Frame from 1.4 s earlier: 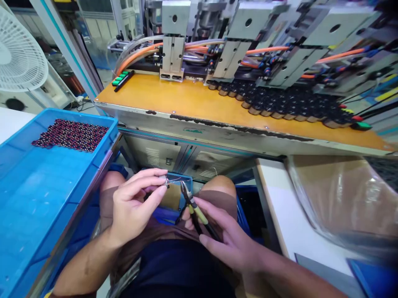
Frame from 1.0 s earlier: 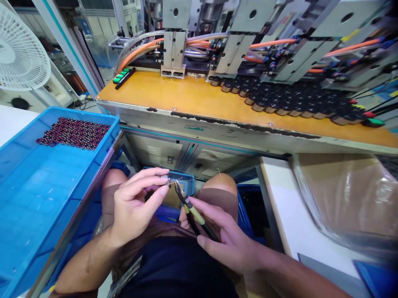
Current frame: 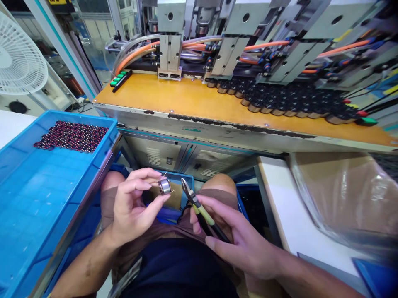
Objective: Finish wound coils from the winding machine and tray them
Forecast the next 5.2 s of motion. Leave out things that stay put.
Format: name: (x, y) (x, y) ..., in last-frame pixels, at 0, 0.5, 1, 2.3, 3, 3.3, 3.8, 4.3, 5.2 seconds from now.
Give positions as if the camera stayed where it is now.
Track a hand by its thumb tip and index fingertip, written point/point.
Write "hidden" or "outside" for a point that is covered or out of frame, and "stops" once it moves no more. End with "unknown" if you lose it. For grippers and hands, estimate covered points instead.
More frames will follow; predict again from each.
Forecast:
cutting pliers with yellow-black handles: (200, 210) (195, 215) (193, 214) (172, 98) (158, 90) stops
wound coil with copper wire: (164, 186) (166, 191) (166, 191) (59, 181) (47, 158) hidden hidden hidden hidden
left hand: (165, 199)/(153, 188) (164, 201)/(152, 192) (165, 202)/(153, 192) (60, 178)/(60, 177) (53, 155)/(49, 154) unknown
right hand: (204, 238)/(189, 199) (205, 249)/(186, 203) (200, 242)/(183, 202) (176, 106)/(172, 91) (178, 118)/(175, 101) outside unknown

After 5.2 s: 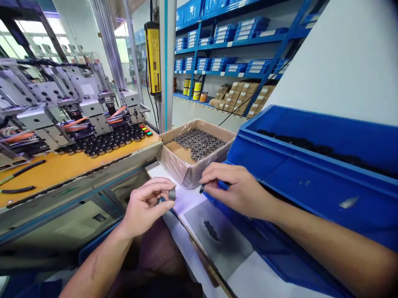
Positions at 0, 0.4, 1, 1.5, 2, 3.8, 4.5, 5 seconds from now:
silver metal stator core: (172, 195) (176, 212) (183, 210) (180, 209) (178, 212) (146, 205) (149, 203) (155, 206)
black plastic end cap: (202, 188) (186, 215) (188, 210) (186, 211) (182, 213) (143, 206) hidden hidden
left hand: (173, 205)/(173, 192) (180, 222)/(177, 213) (189, 221)/(186, 201) (188, 223)/(184, 200) (186, 228)/(183, 204) (158, 213)/(152, 199) (155, 212)/(151, 197) (166, 215)/(161, 198)
right hand: (206, 187)/(203, 189) (192, 213)/(189, 214) (193, 208)/(189, 208) (190, 214)/(187, 209) (193, 221)/(183, 217) unknown

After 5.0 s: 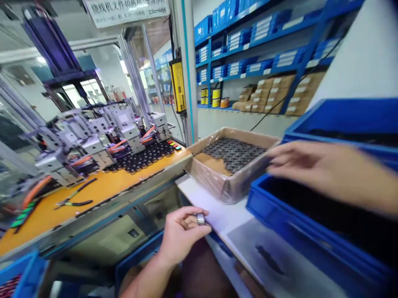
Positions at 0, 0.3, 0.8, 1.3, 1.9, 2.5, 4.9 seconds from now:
silver metal stator core: (201, 219) (225, 220) (234, 227) (238, 226) (245, 229) (252, 229) hidden
left hand: (215, 229)/(205, 210) (239, 237)/(228, 212) (256, 243)/(245, 219) (253, 244)/(241, 215) (258, 245)/(248, 219) (245, 229)/(243, 207) (233, 165)/(227, 163)
right hand: (255, 175)/(257, 170) (243, 226)/(237, 224) (255, 229)/(246, 220) (254, 232)/(245, 220) (257, 237)/(246, 224) (259, 235)/(249, 223) unknown

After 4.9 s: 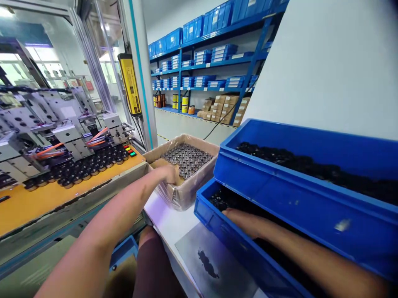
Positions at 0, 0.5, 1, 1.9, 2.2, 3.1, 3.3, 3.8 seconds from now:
silver metal stator core: hidden hidden (129, 235) (169, 251) (167, 252) (169, 254) stops
left hand: (182, 177)/(178, 175) (186, 182)/(186, 182) (142, 252)/(137, 225) (180, 270)/(173, 240) (177, 269)/(170, 240) (180, 273)/(174, 241) (179, 273)/(174, 242) (179, 277)/(175, 243)

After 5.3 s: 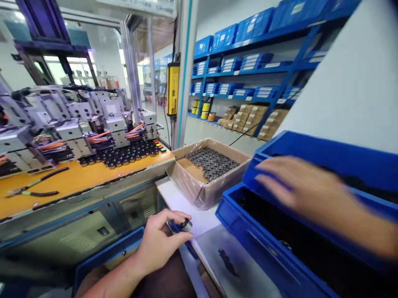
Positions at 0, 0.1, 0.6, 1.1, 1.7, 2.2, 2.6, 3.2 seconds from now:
silver metal stator core: (187, 227) (182, 225) (189, 226) (178, 223) (202, 238) (202, 235) (208, 239) (207, 234)
black plastic end cap: (184, 223) (177, 223) (185, 226) (174, 222) hidden hidden hidden hidden
black plastic end cap: hidden hidden hidden hidden (209, 239) (209, 237) (214, 242) (206, 230)
left hand: (191, 234)/(184, 224) (192, 234)/(186, 216) (198, 239)/(194, 223) (185, 233)/(183, 217) (211, 256)/(208, 229) (210, 253)/(208, 226) (217, 255)/(212, 229) (210, 245)/(203, 228)

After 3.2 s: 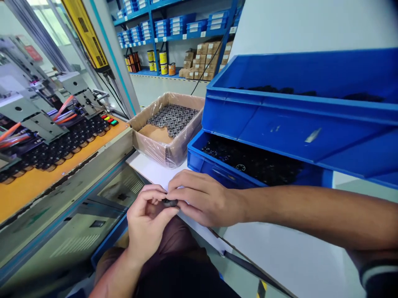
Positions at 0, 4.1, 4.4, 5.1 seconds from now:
silver metal stator core: hidden hidden (124, 200) (164, 206)
left hand: (177, 209)/(167, 197) (162, 141)/(165, 140) (130, 205)/(128, 189) (173, 218)/(165, 196)

